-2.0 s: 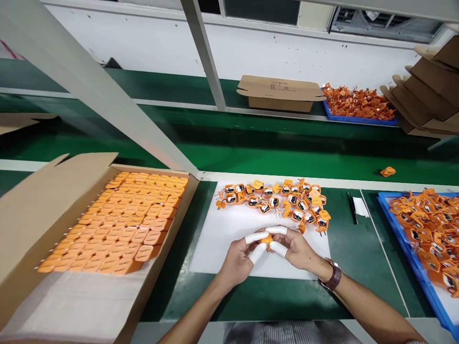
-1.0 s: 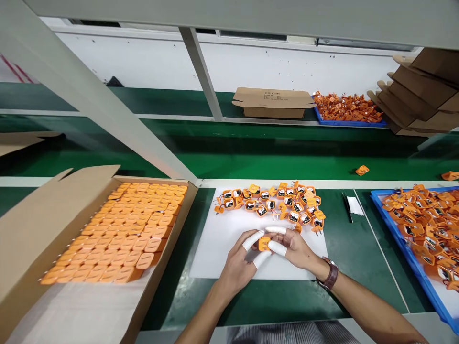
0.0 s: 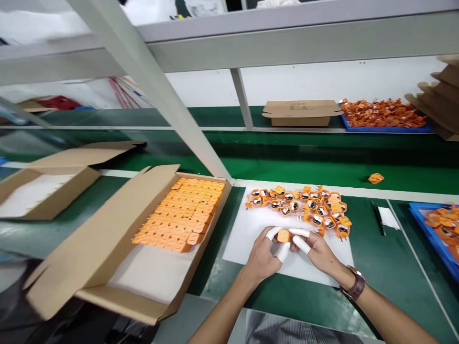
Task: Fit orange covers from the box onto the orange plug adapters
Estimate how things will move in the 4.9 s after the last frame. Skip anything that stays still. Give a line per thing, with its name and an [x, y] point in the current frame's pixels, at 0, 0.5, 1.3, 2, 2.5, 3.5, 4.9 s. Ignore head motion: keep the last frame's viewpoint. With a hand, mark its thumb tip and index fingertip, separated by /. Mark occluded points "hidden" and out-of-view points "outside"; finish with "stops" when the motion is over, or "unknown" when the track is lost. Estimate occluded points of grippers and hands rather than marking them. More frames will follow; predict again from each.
orange plug adapter: [283, 235] [164, 243] [176, 247] [186, 250] stops
orange plug adapter: [257, 201] [257, 201] [257, 201] [257, 201] [254, 214] [282, 241] [280, 241]
orange plug adapter: outside outside outside outside outside outside [303, 174]
left hand: [283, 243]/[283, 229] [170, 252]/[162, 239] unknown

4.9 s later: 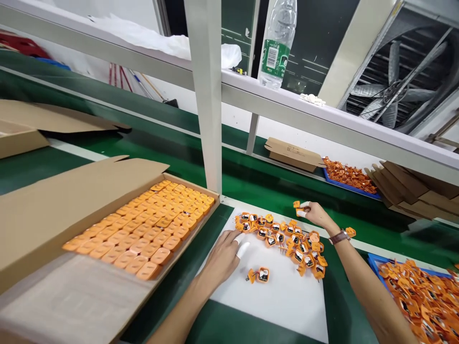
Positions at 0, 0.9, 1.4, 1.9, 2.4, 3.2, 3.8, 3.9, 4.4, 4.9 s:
orange plug adapter: [263, 275] [263, 275] [263, 275] [263, 275] [263, 275] [281, 269] [276, 270] [281, 271] [271, 274] [267, 280]
left hand: [238, 247]/[242, 250] [226, 262]/[239, 263] [228, 259]/[235, 262] [240, 250]/[246, 249] [242, 257]/[248, 258] [288, 275]/[283, 256] [280, 276]/[283, 266] [281, 278]/[284, 269] [272, 274]/[269, 265] [268, 287]/[268, 272]
right hand: [296, 213]/[297, 210] [316, 217]/[315, 208] [326, 226]/[323, 219] [273, 251]/[264, 258] [276, 287]/[271, 269] [293, 291]/[286, 282] [290, 281]/[287, 271] [289, 277]/[286, 267] [279, 285]/[276, 272] [275, 289]/[271, 269]

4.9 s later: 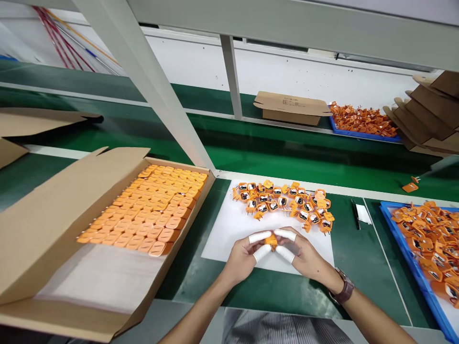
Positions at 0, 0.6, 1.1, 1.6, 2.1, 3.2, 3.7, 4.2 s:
orange plug adapter: [271, 241] [272, 242] [273, 240] [255, 254] [63, 262] hidden hidden hidden
left hand: [271, 247]/[272, 233] [272, 248]/[276, 237] [270, 244]/[273, 234] [260, 265]/[257, 243] [73, 260]/[62, 250] [139, 255]/[138, 232] [280, 248]/[286, 250] [288, 243]/[296, 245]
right hand: [279, 249]/[272, 233] [276, 246]/[270, 230] [281, 245]/[273, 229] [281, 242]/[274, 231] [282, 249]/[274, 234] [275, 249]/[265, 240] [333, 244]/[344, 210] [327, 212]/[312, 191]

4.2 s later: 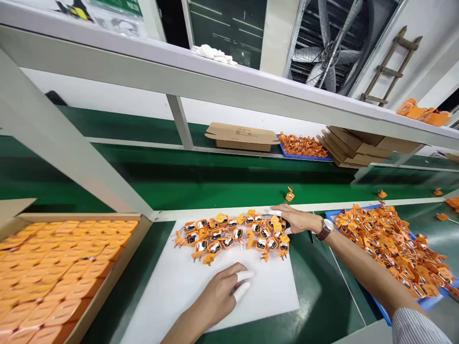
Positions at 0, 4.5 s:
orange plug adapter: [290, 196] [270, 233]
orange plug adapter: [382, 194] [329, 188]
left hand: [246, 282]/[255, 281] [248, 248]/[256, 228]
right hand: [285, 234]/[268, 215] [327, 193]/[325, 187]

